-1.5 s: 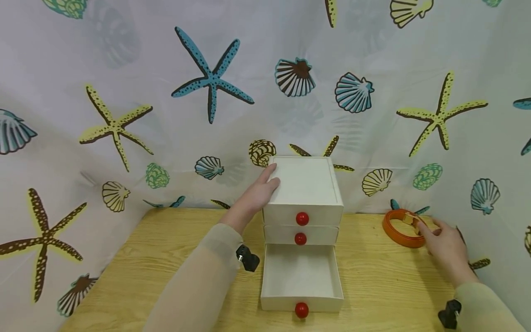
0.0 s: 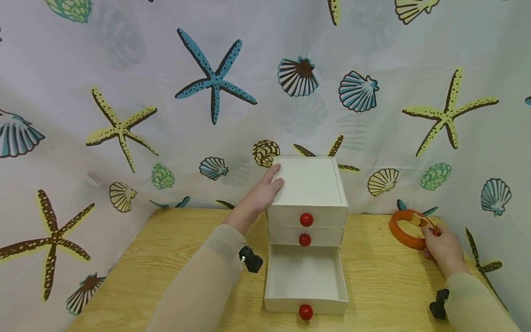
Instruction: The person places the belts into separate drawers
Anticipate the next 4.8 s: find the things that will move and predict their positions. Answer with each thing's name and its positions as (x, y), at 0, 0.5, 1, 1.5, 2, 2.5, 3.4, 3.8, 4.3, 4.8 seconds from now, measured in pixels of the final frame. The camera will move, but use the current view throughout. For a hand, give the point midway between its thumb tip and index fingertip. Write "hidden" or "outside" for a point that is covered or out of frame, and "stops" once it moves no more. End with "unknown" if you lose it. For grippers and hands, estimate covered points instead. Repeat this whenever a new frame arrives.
coiled orange belt: (412, 229) (413, 230) (414, 236) (412, 240) (412, 243) (399, 242) (385, 252) (381, 257) (374, 264) (365, 269)
right hand: (403, 219) (404, 223) (405, 228) (403, 231) (403, 233) (389, 233) (374, 235) (370, 238) (365, 242) (354, 245)

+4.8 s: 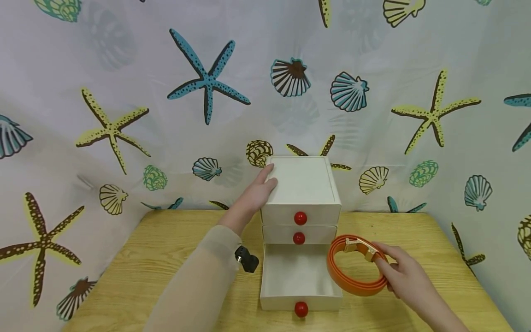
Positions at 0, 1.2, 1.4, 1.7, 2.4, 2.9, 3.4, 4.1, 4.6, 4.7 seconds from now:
coiled orange belt: (358, 265) (326, 272) (322, 273) (315, 272) (304, 275) (302, 273) (301, 270) (301, 269) (303, 273) (303, 273)
right hand: (347, 242) (320, 245) (316, 246) (309, 245) (299, 249) stops

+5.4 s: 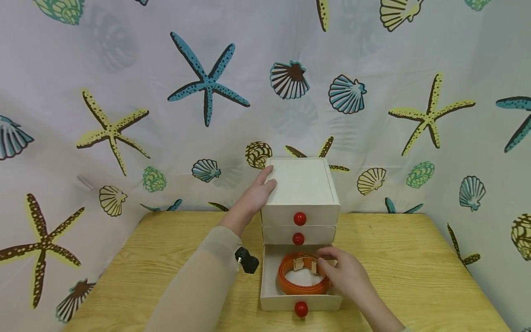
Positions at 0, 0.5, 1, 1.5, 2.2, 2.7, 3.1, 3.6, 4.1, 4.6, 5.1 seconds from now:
right hand: (298, 246) (299, 252) (297, 255) (297, 262) (295, 274) (291, 284) (289, 291) (288, 297) (286, 302) stops

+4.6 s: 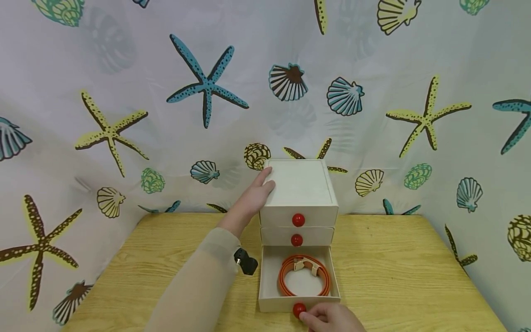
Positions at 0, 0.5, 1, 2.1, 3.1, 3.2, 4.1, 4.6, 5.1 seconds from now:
white drawer with red knob: (299, 303) (299, 303) (299, 303) (299, 302) (297, 290) (297, 289) (297, 277) (296, 269) (297, 262)
right hand: (285, 304) (284, 304) (284, 303) (284, 302) (280, 291) (280, 291) (280, 280) (279, 272) (280, 264)

